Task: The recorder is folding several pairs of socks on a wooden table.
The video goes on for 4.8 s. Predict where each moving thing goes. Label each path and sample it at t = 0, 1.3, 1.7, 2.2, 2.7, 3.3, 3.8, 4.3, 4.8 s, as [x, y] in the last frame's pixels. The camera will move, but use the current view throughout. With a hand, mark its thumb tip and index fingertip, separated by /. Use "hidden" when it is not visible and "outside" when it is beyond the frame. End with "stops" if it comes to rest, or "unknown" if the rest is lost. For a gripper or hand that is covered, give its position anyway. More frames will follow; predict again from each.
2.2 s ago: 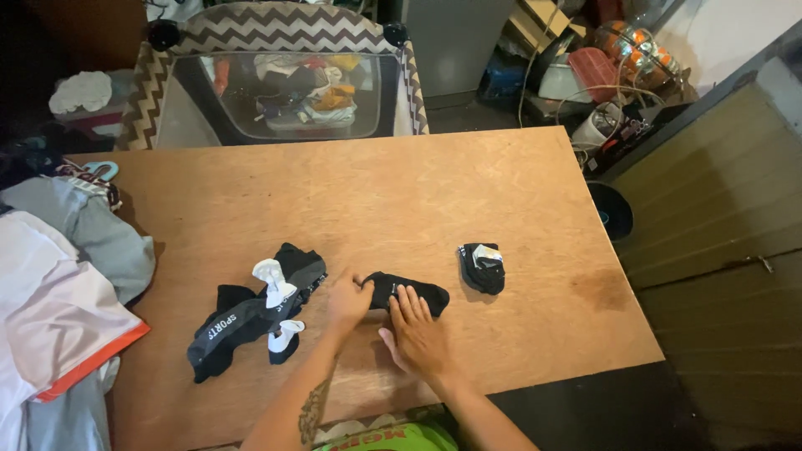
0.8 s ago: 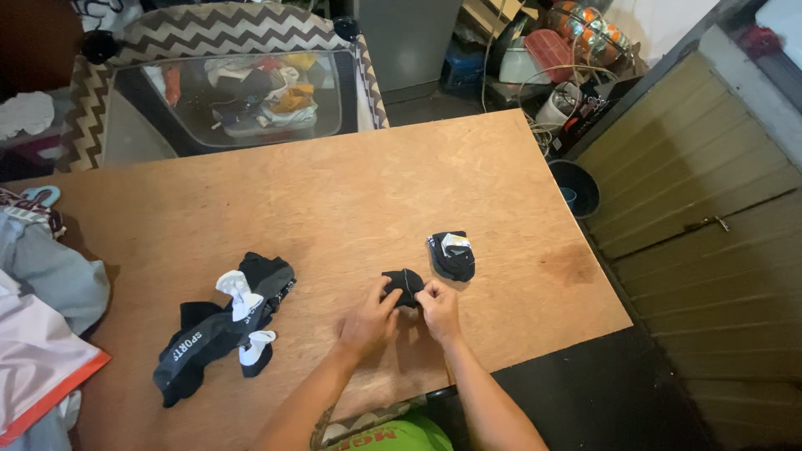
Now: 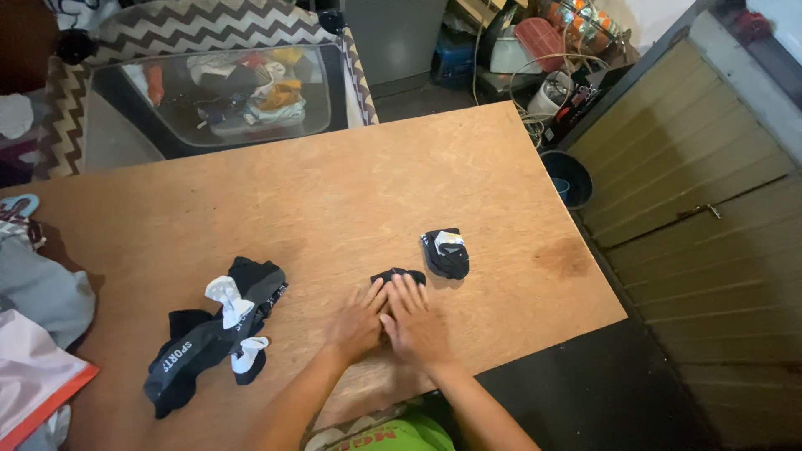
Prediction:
black sock: [399, 278] [391, 277] [385, 258] [380, 265] stops
white and light gray patterned sock: [228, 299] [228, 299] [204, 276] [244, 269] [292, 280] [309, 284] [313, 286] [318, 294] [318, 304]
left hand: [384, 322]/[387, 296] [355, 316]/[352, 290] [255, 292]/[237, 269] [239, 272]/[237, 266] [262, 282]/[270, 278] [317, 298]/[294, 287] [299, 287]/[291, 283] [297, 294]/[292, 289] [302, 302]/[293, 283]
right hand: [385, 316]/[388, 284] [403, 293]/[394, 273] [382, 285]/[378, 257] [330, 282]/[335, 265] [327, 264]/[324, 266] [336, 263]/[337, 276] [338, 269]/[343, 283] [349, 277]/[346, 283] [342, 285]/[340, 285]

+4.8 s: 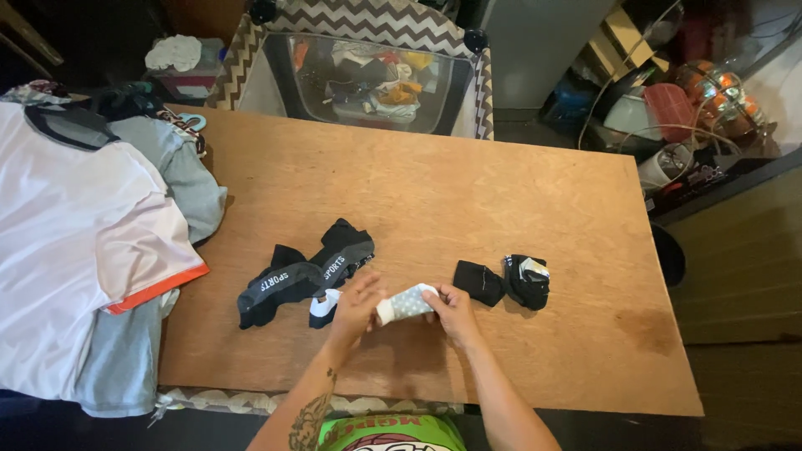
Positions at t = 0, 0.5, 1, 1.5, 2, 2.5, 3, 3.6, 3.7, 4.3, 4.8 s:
white and light gray patterned sock: [407, 303] [406, 298] [399, 307] [404, 316] [412, 319] [409, 327] [398, 314] [421, 312] [421, 311] [446, 311] [496, 295]
left hand: [384, 296]/[378, 276] [396, 300]/[398, 296] [387, 295]/[397, 293] [391, 306]/[399, 301] [402, 308]/[404, 306] [398, 322]/[415, 323] [367, 297]/[397, 305] [381, 296]/[386, 301] [388, 300]/[391, 307] [422, 302]/[418, 300] [463, 296]/[455, 272]
right hand: [424, 293]/[420, 292] [416, 301]/[430, 284] [417, 299]/[410, 300] [413, 311]/[416, 307] [417, 305]/[412, 304] [414, 303]/[417, 304] [412, 297]/[397, 294] [465, 302]/[456, 315] [458, 304]/[453, 318] [461, 311]/[460, 313] [511, 307]/[523, 293]

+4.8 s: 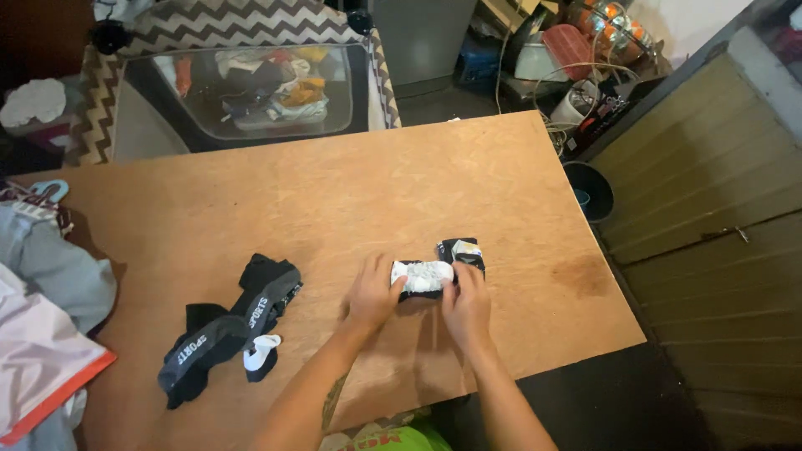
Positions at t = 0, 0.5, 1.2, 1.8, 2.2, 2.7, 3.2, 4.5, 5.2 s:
black sock: [420, 294] [415, 287] [410, 280] [413, 268] [408, 261] stops
white and light gray patterned sock: [422, 276] [420, 278] [410, 279] [425, 268] [430, 257] stops
white, gray and black ankle sock: [261, 357] [261, 357] [261, 357] [261, 357] [261, 357] [245, 338] [268, 333] [311, 324] [322, 326]
left hand: [404, 279]/[391, 257] [413, 318]/[415, 280] [415, 310]/[412, 294] [420, 284]/[414, 269] [366, 296]/[368, 284] [237, 329]/[238, 321] [278, 332]/[266, 325] [298, 310]/[310, 308] [330, 330]/[327, 314]
right hand: [448, 280]/[457, 264] [413, 309]/[424, 276] [420, 299]/[426, 271] [429, 302]/[436, 277] [409, 300]/[417, 271] [400, 291]/[410, 261] [358, 298]/[363, 278] [336, 302]/[342, 312] [341, 306]/[338, 303]

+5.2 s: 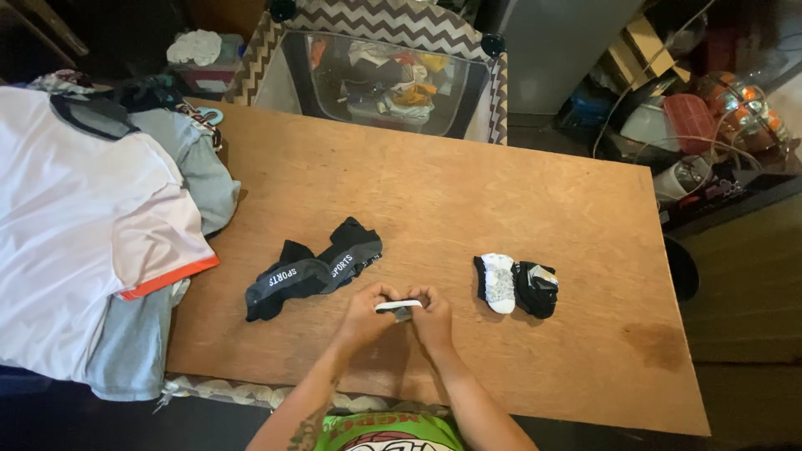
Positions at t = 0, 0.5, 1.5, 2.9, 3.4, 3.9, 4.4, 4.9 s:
white, gray and black ankle sock: [399, 309] [389, 317] [398, 319] [455, 320] [505, 299] [517, 294] [510, 289] [508, 282]
left hand: [400, 317]/[401, 301] [385, 313]/[392, 308] [382, 306]/[400, 311] [420, 304]/[427, 305] [497, 276]/[495, 263] [504, 277]/[508, 259] [484, 281]/[497, 270] [416, 281]/[415, 262]
right hand: [411, 299]/[410, 295] [400, 315]/[398, 301] [430, 289]/[406, 294] [492, 313]/[484, 309] [518, 325]/[514, 326] [514, 318]/[528, 302] [479, 318]/[498, 291] [494, 316]/[499, 282]

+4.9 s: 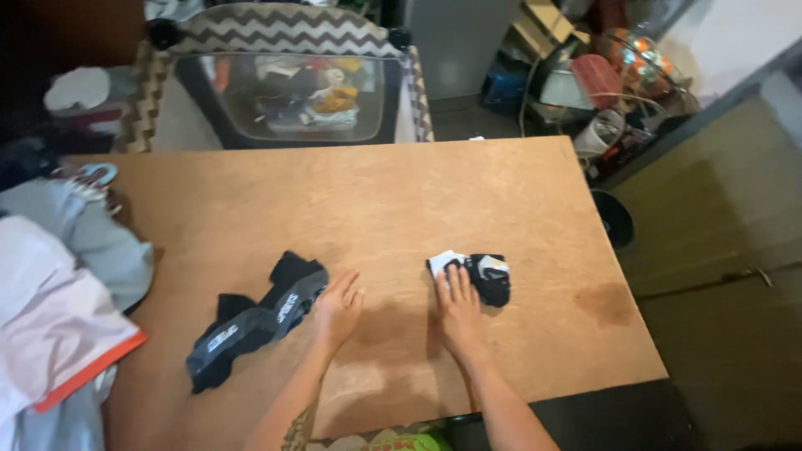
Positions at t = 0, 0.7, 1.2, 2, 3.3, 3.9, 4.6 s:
white, gray and black ankle sock: [449, 269] [421, 287] stops
black and gray SPORTS sock: [228, 345] [225, 326] [234, 327] [271, 323] [296, 342] [307, 338] [310, 344]
left hand: [360, 291]/[355, 272] [219, 319]/[204, 309] [222, 327]/[215, 324] [250, 302]/[220, 300] [269, 311]/[280, 313] [291, 327]/[295, 306] [293, 333]/[294, 312]
right hand: [445, 305]/[442, 271] [381, 295]/[396, 264] [264, 340]/[261, 314] [301, 330]/[300, 327] [318, 333]/[310, 324] [315, 343]/[317, 330] [317, 348]/[320, 326]

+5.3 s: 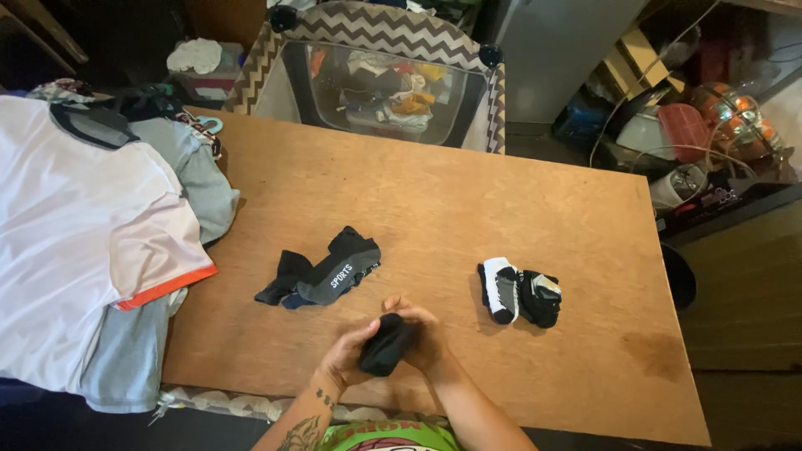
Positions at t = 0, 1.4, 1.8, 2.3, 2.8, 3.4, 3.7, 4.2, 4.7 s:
black and gray SPORTS sock: [386, 345] [402, 281] [401, 285] [422, 301] [417, 299] stops
left hand: [373, 320]/[398, 325] [357, 271]/[364, 272] [352, 266]/[365, 270] [393, 309]/[388, 304] [391, 298]/[382, 306] [399, 308]/[390, 308] [398, 308]/[387, 307] [400, 309]/[390, 306] [384, 297]/[375, 293]
right hand: [403, 310]/[388, 305] [459, 282]/[452, 279] [460, 288]/[456, 289] [457, 293]/[473, 284] [452, 298]/[455, 297] [437, 283]/[443, 285] [432, 284]/[444, 279] [428, 280]/[440, 278] [450, 300]/[457, 302]

